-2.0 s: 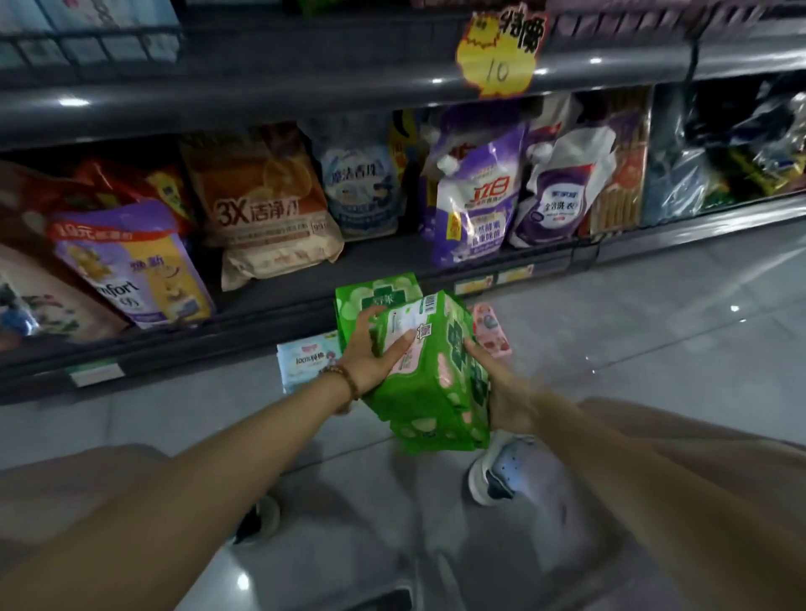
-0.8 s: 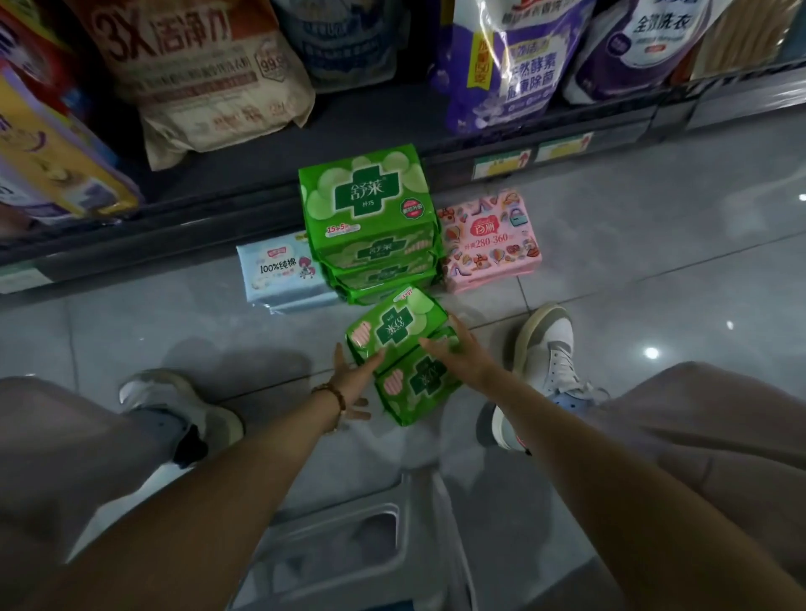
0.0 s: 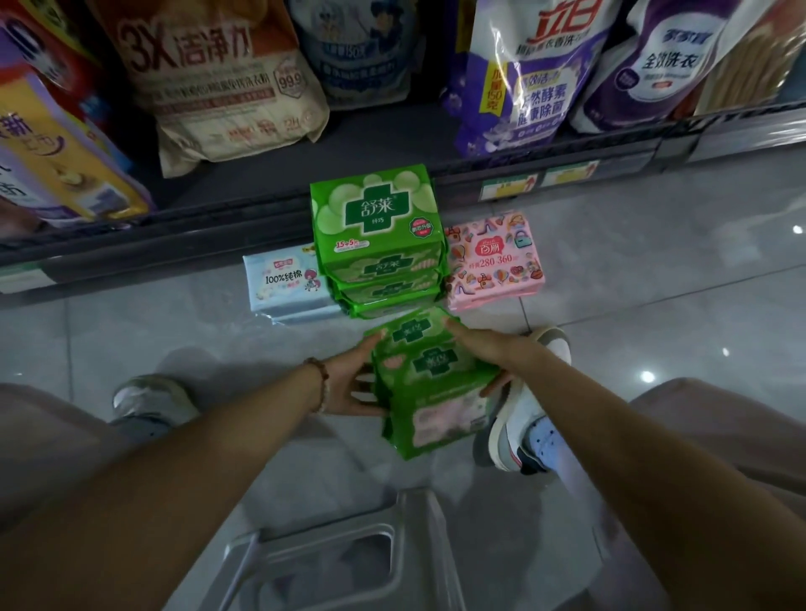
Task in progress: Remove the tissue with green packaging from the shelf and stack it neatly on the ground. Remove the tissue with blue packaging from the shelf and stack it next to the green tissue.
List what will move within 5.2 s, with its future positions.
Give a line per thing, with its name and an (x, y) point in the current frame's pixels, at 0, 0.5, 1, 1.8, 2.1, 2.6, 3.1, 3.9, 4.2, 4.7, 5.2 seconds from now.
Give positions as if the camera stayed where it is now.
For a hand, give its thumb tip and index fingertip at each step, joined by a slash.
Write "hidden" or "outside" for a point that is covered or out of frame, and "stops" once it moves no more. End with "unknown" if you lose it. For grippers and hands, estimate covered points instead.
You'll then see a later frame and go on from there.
pair of green tissue packs: (432, 380) (407, 333) (408, 338) (397, 343) (395, 336) (381, 379) stops
left hand: (386, 330)/(395, 369) (391, 334)/(393, 331) (359, 289)/(386, 345) (376, 332)/(361, 335) (374, 338)/(360, 333) (348, 305)/(326, 298) outside unknown
right hand: (442, 316)/(447, 346) (438, 304)/(440, 324) (462, 285)/(445, 331) (425, 339)/(444, 343) (425, 326)/(425, 339) (435, 339)/(468, 296) outside unknown

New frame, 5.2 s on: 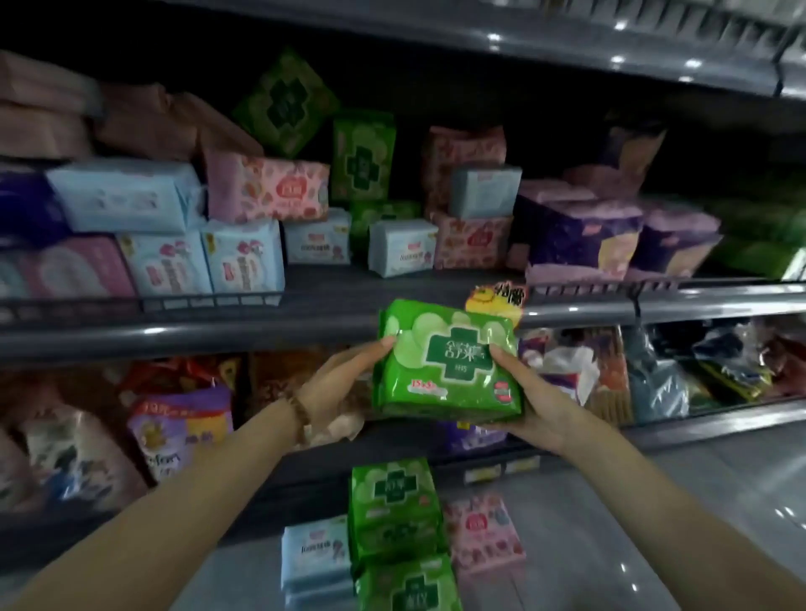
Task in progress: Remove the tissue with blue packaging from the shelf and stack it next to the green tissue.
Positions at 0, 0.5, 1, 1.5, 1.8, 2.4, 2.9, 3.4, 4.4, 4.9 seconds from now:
green tissue pack: (448, 362) (410, 569) (412, 572) (405, 569) stops
light blue tissue pack: (403, 247) (403, 247) (403, 247) (403, 247) (403, 242) (401, 247) (344, 331) (307, 486) (312, 524) (299, 516)
left hand: (396, 343)/(406, 349) (395, 545)/(390, 575) (386, 564)/(376, 575) (374, 363)/(372, 353) (401, 248)/(378, 222) (397, 241)/(374, 225) (318, 316)/(321, 293) (295, 483)/(291, 483) (302, 498)/(279, 514) (365, 367)/(363, 346)
right hand: (485, 355)/(463, 364) (428, 544)/(426, 560) (435, 549)/(436, 549) (429, 365)/(429, 327) (436, 246)/(450, 227) (415, 247)/(418, 228) (371, 339)/(379, 300) (326, 492)/(340, 448) (344, 530)/(343, 488) (398, 387)/(394, 345)

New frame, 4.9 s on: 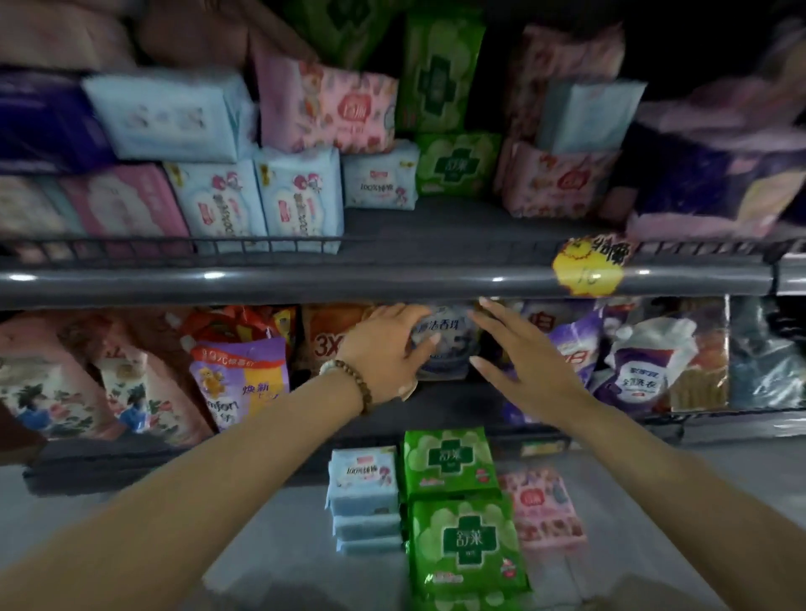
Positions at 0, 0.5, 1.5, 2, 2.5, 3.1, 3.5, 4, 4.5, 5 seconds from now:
light blue tissue pack: (591, 116) (591, 116) (549, 126) (475, 130) (354, 254) (346, 421) (356, 445) (363, 448) (365, 437) (365, 437)
pink patterned pack (280-320): (560, 181) (560, 181) (560, 181) (560, 181) (560, 181) (560, 181) (560, 181) (560, 181) (560, 181) (497, 204)
left hand: (435, 333)/(431, 308) (515, 204)/(491, 178) (547, 122)/(510, 133) (473, 92)/(474, 139) (325, 222)/(377, 250) (337, 409)/(339, 424) (350, 430)/(341, 453) (355, 431)/(332, 454) (375, 349)/(362, 332) (477, 206)/(450, 169)
right hand: (470, 357)/(467, 308) (576, 169)/(603, 144) (574, 106)/(569, 112) (582, 87)/(525, 104) (407, 258)/(397, 245) (369, 400)/(371, 400) (403, 439)/(415, 422) (395, 449)/(408, 421) (464, 354)/(466, 319) (529, 201)/(569, 168)

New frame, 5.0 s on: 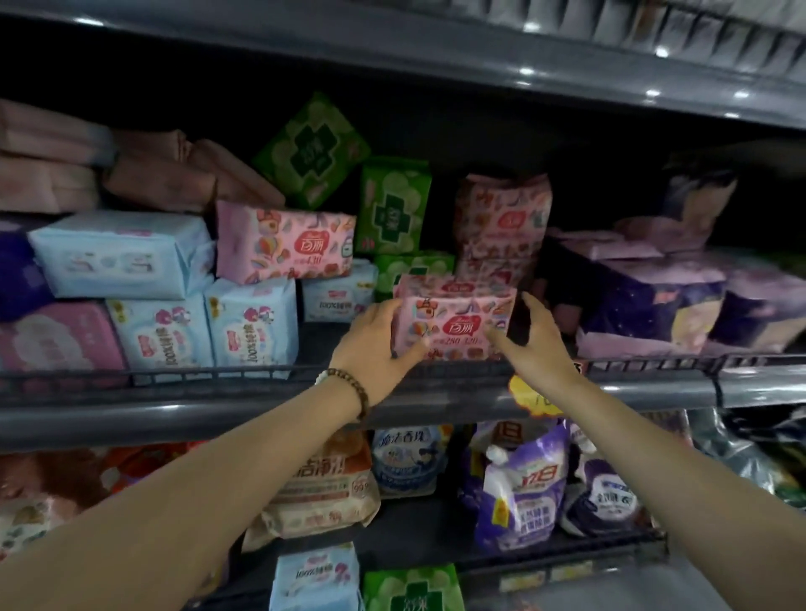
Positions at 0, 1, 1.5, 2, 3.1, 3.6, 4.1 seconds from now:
pink patterned pack (280-320): (453, 321) (622, 447) (573, 594) outside outside stops
left hand: (429, 335)/(404, 295) (604, 461)/(552, 382) (503, 572)/(479, 529) outside/(448, 589) (487, 349)/(459, 302) (441, 318)/(414, 297) (442, 315)/(413, 302)
right hand: (481, 326)/(516, 292) (698, 471)/(668, 405) (607, 594)/(603, 595) outside (572, 361)/(575, 324) (507, 273)/(532, 255) (511, 212)/(530, 222)

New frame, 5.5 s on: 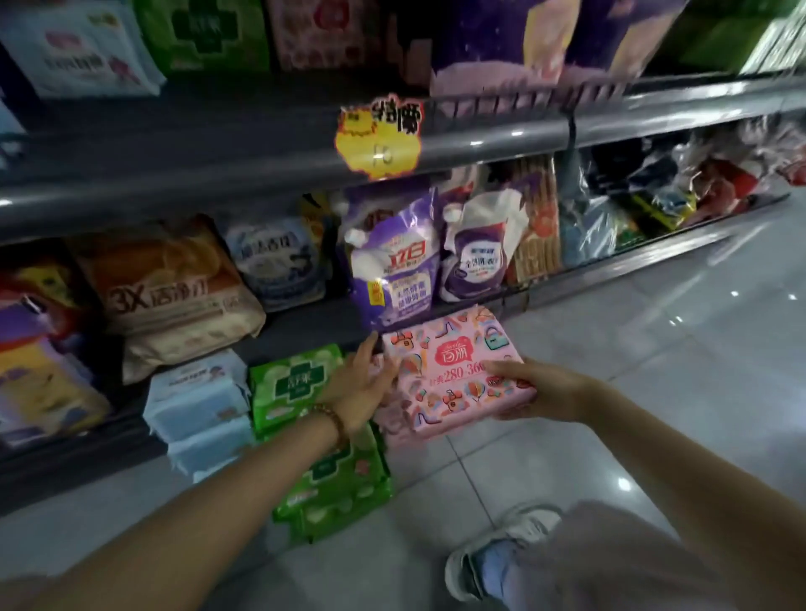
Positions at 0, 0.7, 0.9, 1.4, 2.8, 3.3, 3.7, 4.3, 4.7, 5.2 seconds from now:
pink patterned pack (280-360): (456, 369) (435, 457) (433, 459) (442, 471) stops
pink patterned pack (280-320): (327, 30) (327, 30) (327, 30) (327, 30) (327, 10) outside (436, 188) (437, 425) (427, 430) (425, 423)
left hand: (405, 355)/(386, 331) (363, 418)/(344, 385) (364, 419)/(345, 384) (369, 367)/(355, 351) (320, 47)/outside outside (383, 213)/(344, 149) (375, 428)/(349, 379) (378, 427)/(353, 382) (316, 355)/(294, 298)
right hand: (479, 376)/(474, 367) (449, 459)/(448, 454) (449, 462)/(447, 460) (457, 361)/(452, 355) (342, 17)/outside outside (472, 187)/(472, 143) (462, 429)/(468, 405) (449, 428)/(450, 418) (391, 344)/(404, 307)

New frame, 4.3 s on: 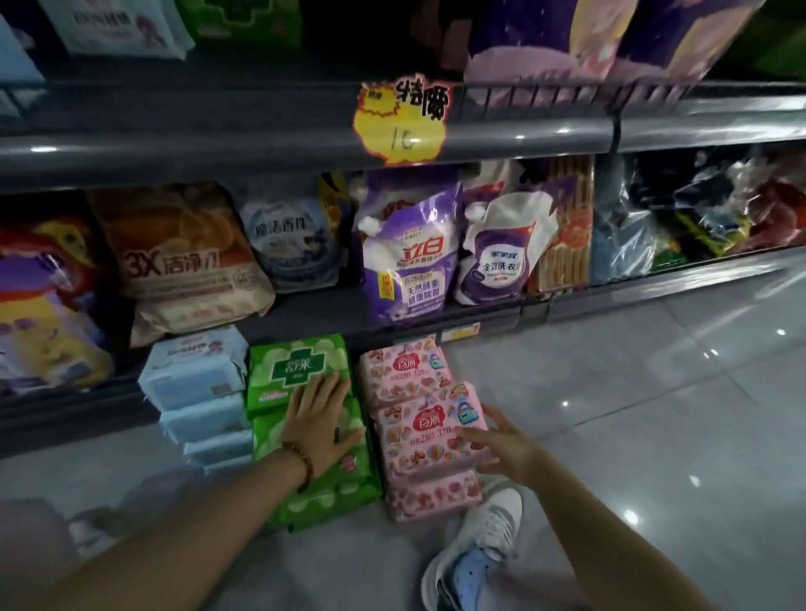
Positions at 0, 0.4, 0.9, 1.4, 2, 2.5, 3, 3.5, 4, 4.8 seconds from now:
long pink patterned pack (430): outside outside outside outside outside outside (366, 109) (441, 325) (403, 352) (323, 355)
left hand: (365, 427)/(347, 372) (368, 425)/(351, 375) (311, 343)/(296, 282) outside outside outside (342, 113)/(256, 43) (366, 342)/(335, 298) (343, 378)/(314, 382) (156, 144)/(161, 80)
right hand: (457, 440)/(468, 415) (446, 436)/(448, 426) (389, 342)/(410, 304) outside outside outside (466, 137)/(453, 164) (475, 319)/(471, 326) (428, 347)/(427, 362) (263, 143)/(288, 60)

